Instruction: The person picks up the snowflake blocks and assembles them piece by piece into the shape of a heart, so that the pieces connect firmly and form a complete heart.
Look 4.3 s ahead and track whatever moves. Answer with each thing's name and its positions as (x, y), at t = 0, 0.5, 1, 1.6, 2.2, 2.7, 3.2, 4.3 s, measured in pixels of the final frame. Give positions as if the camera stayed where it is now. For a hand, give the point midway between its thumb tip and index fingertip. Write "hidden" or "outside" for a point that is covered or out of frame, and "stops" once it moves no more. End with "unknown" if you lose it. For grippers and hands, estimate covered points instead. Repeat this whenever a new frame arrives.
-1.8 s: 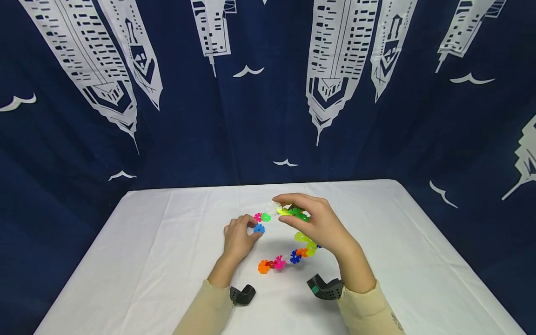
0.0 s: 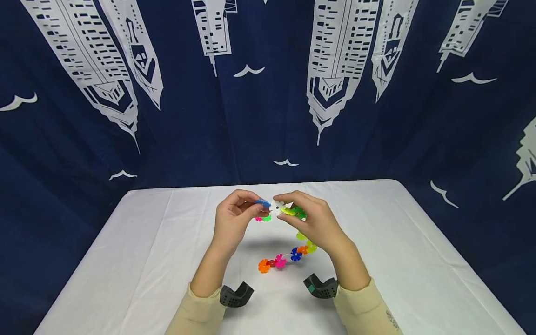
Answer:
light blue snowflake block: (263, 204) (267, 199) (266, 200) (267, 199) (268, 200) (273, 203) (276, 205) (278, 204)
left hand: (268, 204) (272, 195) (272, 194) (274, 194) (275, 198) (277, 202) (274, 198) (272, 216)

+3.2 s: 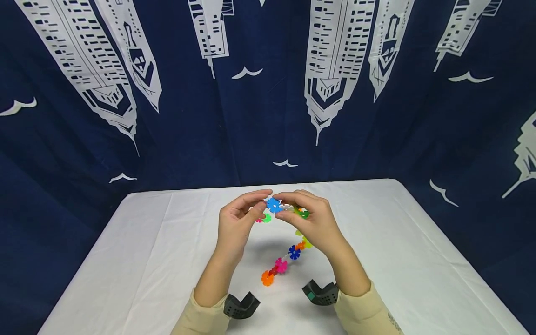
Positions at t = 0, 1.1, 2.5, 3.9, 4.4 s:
green snowflake block: (267, 218) (266, 218) (257, 196) (266, 211) (268, 213)
left hand: (273, 199) (272, 217) (261, 194) (273, 211) (275, 214)

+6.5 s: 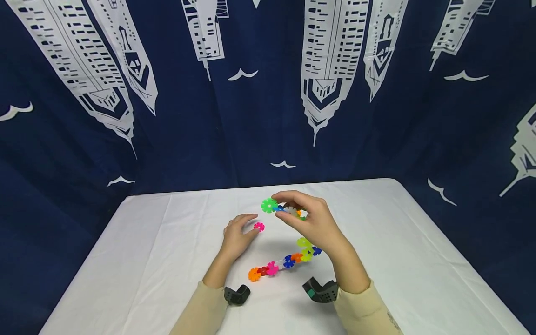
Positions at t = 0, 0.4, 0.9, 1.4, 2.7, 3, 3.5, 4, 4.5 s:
pink snowflake block: (259, 227) (253, 229) (250, 228) (250, 229) (249, 207) (248, 206) (246, 207) (248, 206) (256, 202)
left hand: (265, 223) (266, 229) (260, 228) (260, 229) (261, 200) (260, 201) (258, 202) (262, 202) (265, 200)

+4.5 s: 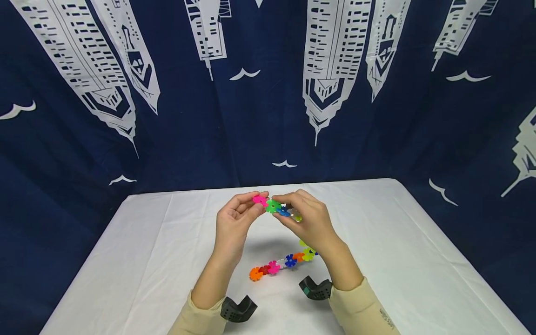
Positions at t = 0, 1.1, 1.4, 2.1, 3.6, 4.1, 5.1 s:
multicolored snowflake block chain: (307, 251) (303, 249) (305, 247) (314, 244) (333, 243) stops
light blue snowflake block: (283, 211) (285, 212) (291, 211) (304, 210) (320, 207) stops
green snowflake block: (273, 207) (275, 206) (282, 207) (294, 208) (310, 205) stops
pink snowflake block: (261, 201) (262, 202) (269, 205) (282, 206) (298, 201) stops
orange snowflake block: (299, 214) (299, 214) (299, 214) (299, 214) (299, 214) (293, 219) (271, 202)
left hand: (267, 199) (271, 201) (277, 204) (273, 204) (301, 216) (301, 219) (279, 207)
right hand: (280, 208) (278, 207) (279, 206) (286, 208) (302, 204) (302, 203) (298, 205)

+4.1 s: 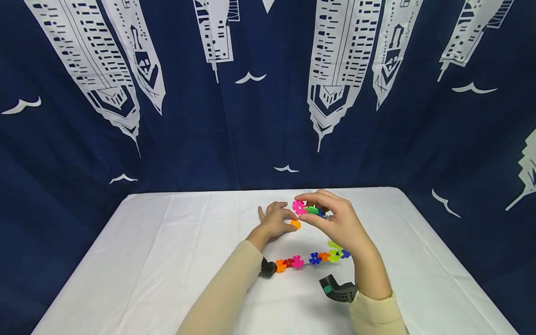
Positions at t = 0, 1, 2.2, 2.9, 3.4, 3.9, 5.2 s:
multicolored snowflake block chain: (335, 250) (336, 252) (331, 256) (324, 259) (324, 258) (272, 214) (270, 220)
light blue snowflake block: (322, 213) (319, 214) (309, 222) (305, 221) (299, 220) (242, 198) (252, 245)
green snowflake block: (312, 210) (309, 212) (297, 219) (294, 219) (287, 216) (234, 200) (255, 253)
pink snowflake block: (299, 207) (296, 209) (284, 218) (280, 221) (276, 216) (227, 203) (257, 263)
orange snowflake block: (296, 224) (275, 206) (270, 215) (270, 215) (264, 214) (219, 205) (260, 271)
left hand: (302, 225) (281, 212) (276, 215) (277, 218) (272, 212) (227, 205) (265, 268)
right hand: (304, 209) (301, 211) (288, 220) (285, 222) (284, 216) (303, 204) (298, 248)

